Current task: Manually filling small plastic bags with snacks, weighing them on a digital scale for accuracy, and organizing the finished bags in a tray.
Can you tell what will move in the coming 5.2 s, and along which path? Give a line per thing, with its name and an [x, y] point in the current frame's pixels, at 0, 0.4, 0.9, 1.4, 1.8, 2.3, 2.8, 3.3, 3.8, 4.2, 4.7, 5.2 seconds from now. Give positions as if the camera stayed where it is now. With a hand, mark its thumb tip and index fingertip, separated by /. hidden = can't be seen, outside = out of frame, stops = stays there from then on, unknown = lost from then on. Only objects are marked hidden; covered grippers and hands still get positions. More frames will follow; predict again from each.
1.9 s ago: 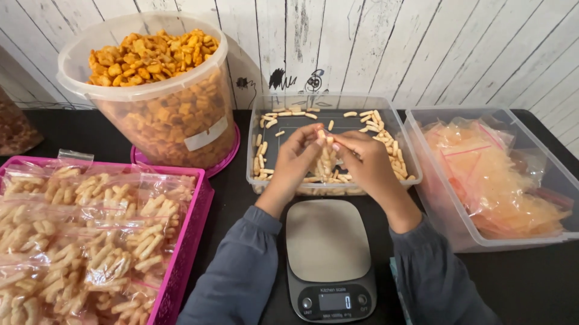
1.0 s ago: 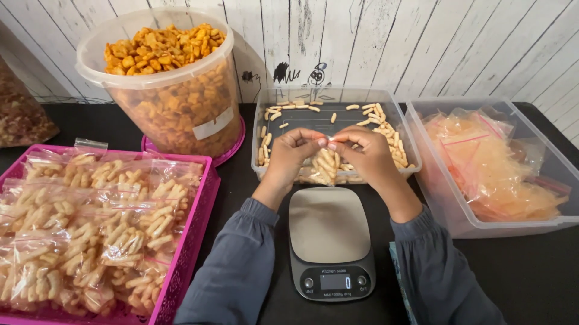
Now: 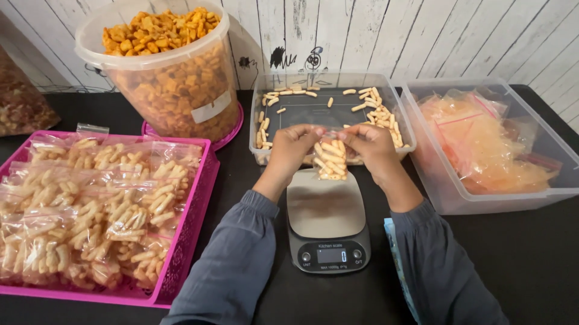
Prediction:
small zip bag filled with pale snack sticks: [330, 156] [327, 176] [325, 188] [324, 193] [324, 193] [324, 193] [324, 193] [326, 192] [325, 192] [323, 193] [325, 194] [321, 183]
left hand: [323, 130]/[325, 129] [312, 162]/[311, 154] [309, 178]/[307, 163] [297, 173]/[296, 158] [244, 160]/[248, 157] [241, 160]/[244, 157] [247, 160]/[251, 157] [273, 164]/[278, 161] [281, 167]/[286, 164] [286, 167]/[290, 164] [314, 183]/[311, 171] [321, 174]/[319, 166]
right hand: [340, 136]/[340, 135] [335, 159]/[335, 156] [335, 174]/[333, 166] [355, 160]/[356, 158] [377, 158]/[374, 159] [378, 160]/[375, 159] [351, 168]/[351, 168] [334, 175]/[339, 168] [332, 174]/[337, 166] [332, 176]/[333, 160] [327, 175]/[326, 169] [322, 163]/[322, 159]

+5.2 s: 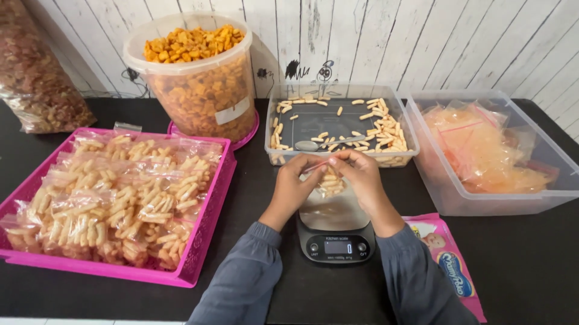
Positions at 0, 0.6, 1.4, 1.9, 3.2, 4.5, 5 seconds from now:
small zip bag filled with pale snack sticks: [329, 180] [325, 170] [291, 163] [194, 181] hidden hidden hidden
left hand: [329, 170]/[327, 162] [296, 158]/[296, 157] [280, 146]/[281, 143] [163, 157]/[170, 157] [263, 146]/[251, 132] [485, 173]/[487, 153] [461, 172]/[451, 152]
right hand: [330, 160]/[330, 157] [337, 149]/[339, 150] [301, 141]/[304, 141] [204, 156]/[205, 153] [284, 151]/[286, 137] [531, 157]/[532, 147] [529, 142]/[537, 139]

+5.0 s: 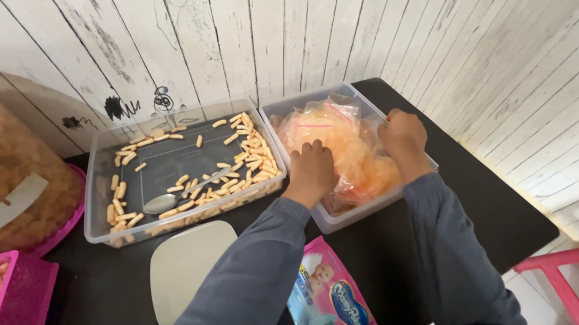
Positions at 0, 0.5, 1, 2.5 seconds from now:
empty orange-tinted zip bag: hidden hidden [353, 123] [399, 137]
left hand: [336, 177]/[322, 158] [339, 175]/[325, 159] [328, 142]/[318, 120] [348, 147]/[336, 132]
right hand: [383, 128]/[389, 123] [368, 139]/[368, 138] [385, 124]/[380, 121] [423, 110]/[423, 98]

